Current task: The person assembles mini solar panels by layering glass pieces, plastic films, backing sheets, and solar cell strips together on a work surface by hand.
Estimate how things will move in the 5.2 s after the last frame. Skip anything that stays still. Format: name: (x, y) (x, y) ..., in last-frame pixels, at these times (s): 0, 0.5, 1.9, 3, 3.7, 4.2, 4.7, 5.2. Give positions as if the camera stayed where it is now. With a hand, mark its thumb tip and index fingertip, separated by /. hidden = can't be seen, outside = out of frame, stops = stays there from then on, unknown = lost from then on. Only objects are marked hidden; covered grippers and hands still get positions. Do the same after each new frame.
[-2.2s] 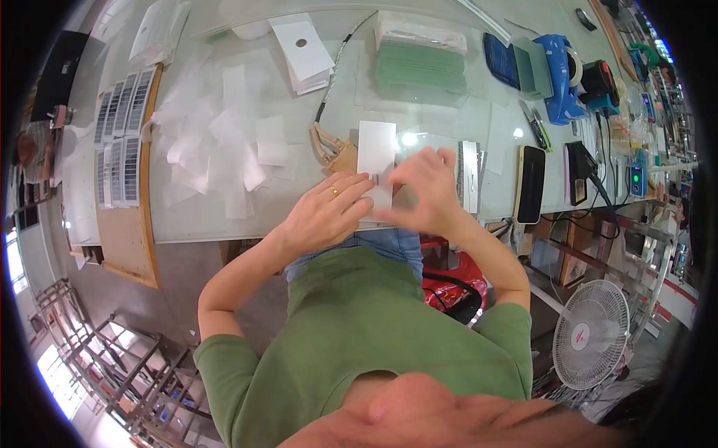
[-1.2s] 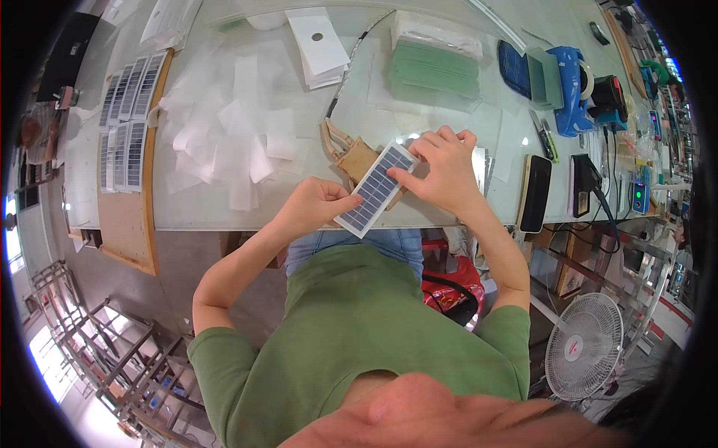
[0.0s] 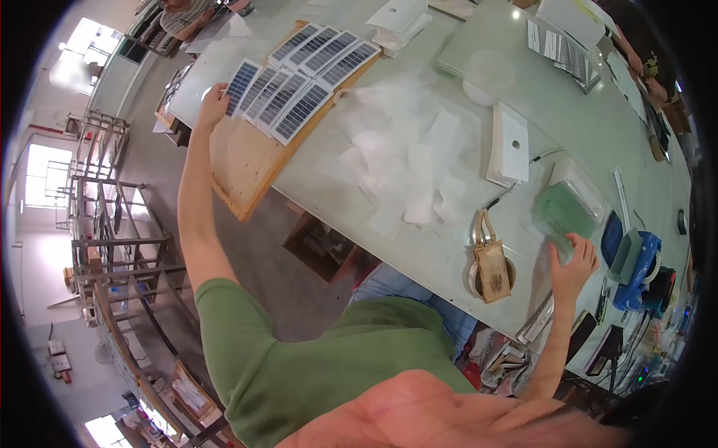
mini solar panel with white backing: (241, 87) (274, 91) stops
clear glass piece: hidden (572, 232) (523, 276) (503, 273) (503, 273) (503, 273) (503, 273) hidden
translucent plastic film strip: hidden hidden (468, 223) (498, 277) (501, 275) (499, 276) (499, 276) hidden
solar cell strip: (538, 317) (538, 317) (538, 317) (538, 317) (538, 317) (546, 314) (553, 307) (506, 273)
left hand: (229, 95)/(230, 84) (266, 80)/(265, 69) (480, 214)/(492, 210) (464, 304)/(475, 304) (463, 306)/(478, 304) (460, 298)/(477, 300) (453, 299)/(476, 302) (447, 301)/(476, 301)
right hand: (554, 246)/(572, 236) (577, 238)/(583, 233) (513, 282)/(543, 243) (518, 256)/(527, 259) (520, 253)/(534, 248) (550, 310)/(566, 295) (562, 303)/(574, 286) (521, 257)/(527, 247)

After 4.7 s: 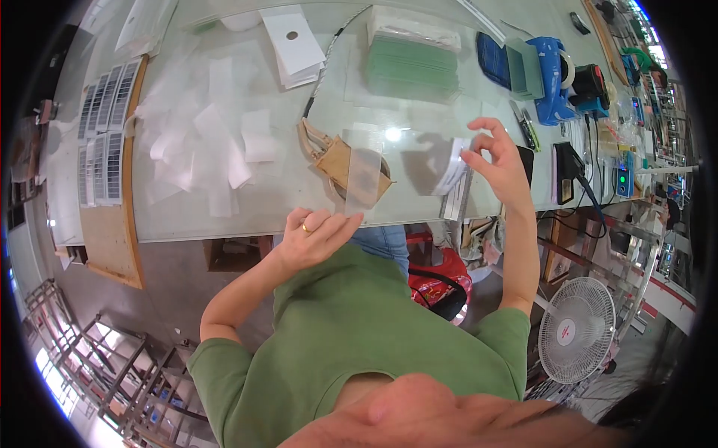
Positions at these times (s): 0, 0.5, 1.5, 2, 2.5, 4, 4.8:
solar cell strip: (452, 167) (364, 166) (363, 169) (363, 170) (363, 169) (365, 173) hidden
white backing sheet with hole: (292, 38) (292, 38) (292, 38) (292, 38) (292, 38) (292, 38) (365, 171)
left hand: (333, 227)/(355, 215) (329, 232)/(354, 215) (329, 227)/(356, 215) (330, 226)/(356, 216) (328, 225)/(355, 215) (285, 59)/(283, 48) (333, 224)/(345, 223)
right hand: (463, 156)/(467, 129) (372, 139)/(375, 123) (371, 145)/(375, 129) (367, 149)/(375, 129) (365, 150)/(374, 128) (391, 136)/(390, 128) (373, 172)/(393, 172)

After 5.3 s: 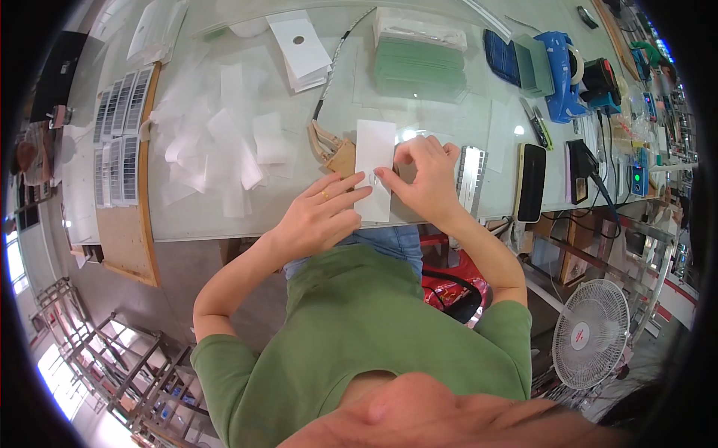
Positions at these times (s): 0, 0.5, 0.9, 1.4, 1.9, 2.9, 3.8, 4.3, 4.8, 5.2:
solar cell strip: hidden hidden (385, 190) (368, 185) (357, 203) (97, 173) (99, 167) hidden hidden hidden
white backing sheet with hole: (375, 170) (378, 170) (386, 189) (368, 185) (357, 203) (97, 172) (99, 167) hidden hidden hidden
clear glass piece: hidden hidden hidden hidden hidden (422, 66) (414, 119) (380, 163) (380, 163) (369, 163)
left hand: (351, 222)/(355, 218) (356, 211)/(366, 192) (339, 157)/(370, 192) (350, 197)/(341, 209) (339, 217)/(343, 207) (94, 184)/(92, 178) (91, 175)/(83, 169) (249, 378)/(260, 360) (267, 144)/(245, 145) (278, 161)/(272, 136)
right hand: (380, 171)/(402, 167) (382, 209)/(391, 200) (406, 169)/(413, 166) (386, 171)/(400, 148) (372, 186)/(378, 143) (444, 84)/(443, 72) (419, 131)/(433, 69) (381, 171)/(383, 121) (375, 170)/(376, 122) (355, 172)/(359, 138)

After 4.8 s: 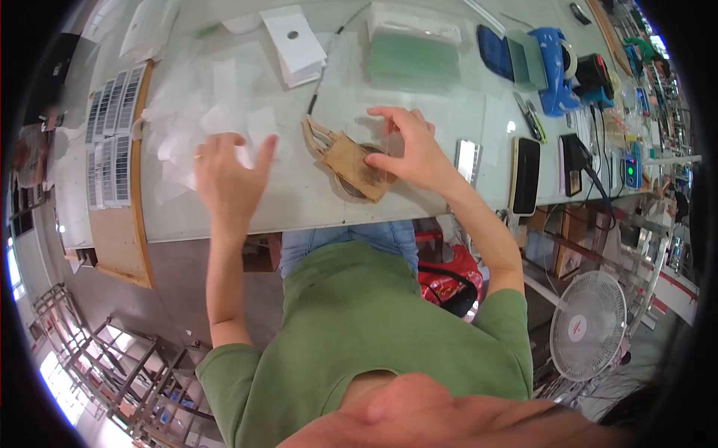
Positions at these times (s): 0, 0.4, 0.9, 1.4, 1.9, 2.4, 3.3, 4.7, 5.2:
translucent plastic film strip: hidden (286, 136) (302, 155) (314, 187) (340, 164) (354, 170) (367, 177) (368, 161) (368, 161)
translucent plastic film strip: hidden (291, 135) (309, 153) (250, 156) (240, 166) stops
left hand: (261, 140)/(239, 141) (273, 156)/(267, 131) (290, 191)/(285, 153) (246, 162)/(244, 148) (325, 186)/(324, 159) (338, 199)/(343, 167) (338, 219)/(358, 217) (346, 223)/(360, 206) (347, 220)/(359, 206)
right hand: (371, 164)/(371, 116) (352, 165)/(355, 132) (295, 171)/(294, 167) (322, 198)/(323, 186) (336, 181)/(360, 167) (344, 191)/(358, 184) (382, 154)/(389, 149) (386, 140)/(393, 135) (385, 141)/(389, 129)

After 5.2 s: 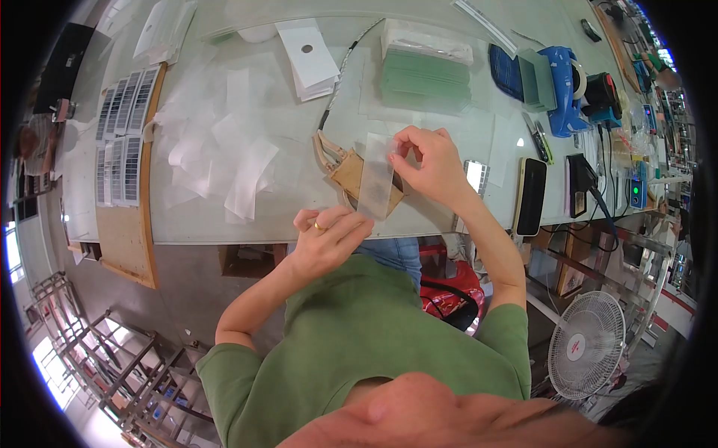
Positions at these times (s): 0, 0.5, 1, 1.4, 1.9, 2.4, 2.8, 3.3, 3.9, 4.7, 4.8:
solar cell strip: (476, 179) (476, 179) (476, 179) (479, 196) (370, 179) (370, 178) (373, 178) stops
right hand: (394, 160)/(398, 148) (453, 174)/(459, 143) (470, 197)/(487, 159) (476, 192)/(492, 168) (386, 157)/(390, 133) (382, 159)/(388, 136) stops

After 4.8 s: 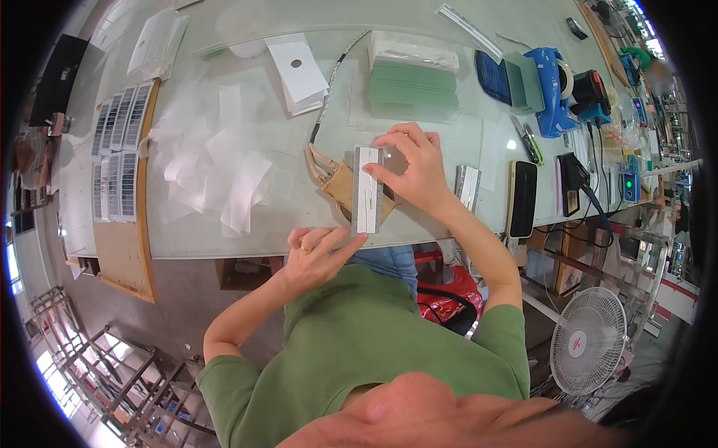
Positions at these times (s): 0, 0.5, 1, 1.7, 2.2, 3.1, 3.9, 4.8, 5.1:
solar cell strip: (367, 190) (367, 190) (367, 190) hidden hidden (389, 212) (341, 233) (97, 184) (82, 204)
white backing sheet with hole: (296, 66) (296, 66) (297, 66) (369, 192) (369, 192) (388, 212) (340, 234) (97, 185) (82, 204)
clear glass piece: hidden hidden hidden hidden hidden hidden hidden (446, 81) (384, 154)
left hand: (338, 249)/(361, 236) (334, 242)/(352, 240) (295, 87)/(292, 79) (341, 242)/(354, 242) (346, 241)/(352, 239) (346, 175)/(384, 201) (335, 236)/(334, 224) (94, 193)/(87, 186) (212, 170)/(202, 166)
right hand: (370, 171)/(380, 150) (394, 152)/(404, 138) (399, 158)/(406, 146) (379, 188)/(396, 191) (377, 189)/(395, 190) (409, 181)/(414, 178) (368, 211)/(374, 175) (466, 77)/(466, 66) (393, 157)/(399, 114)

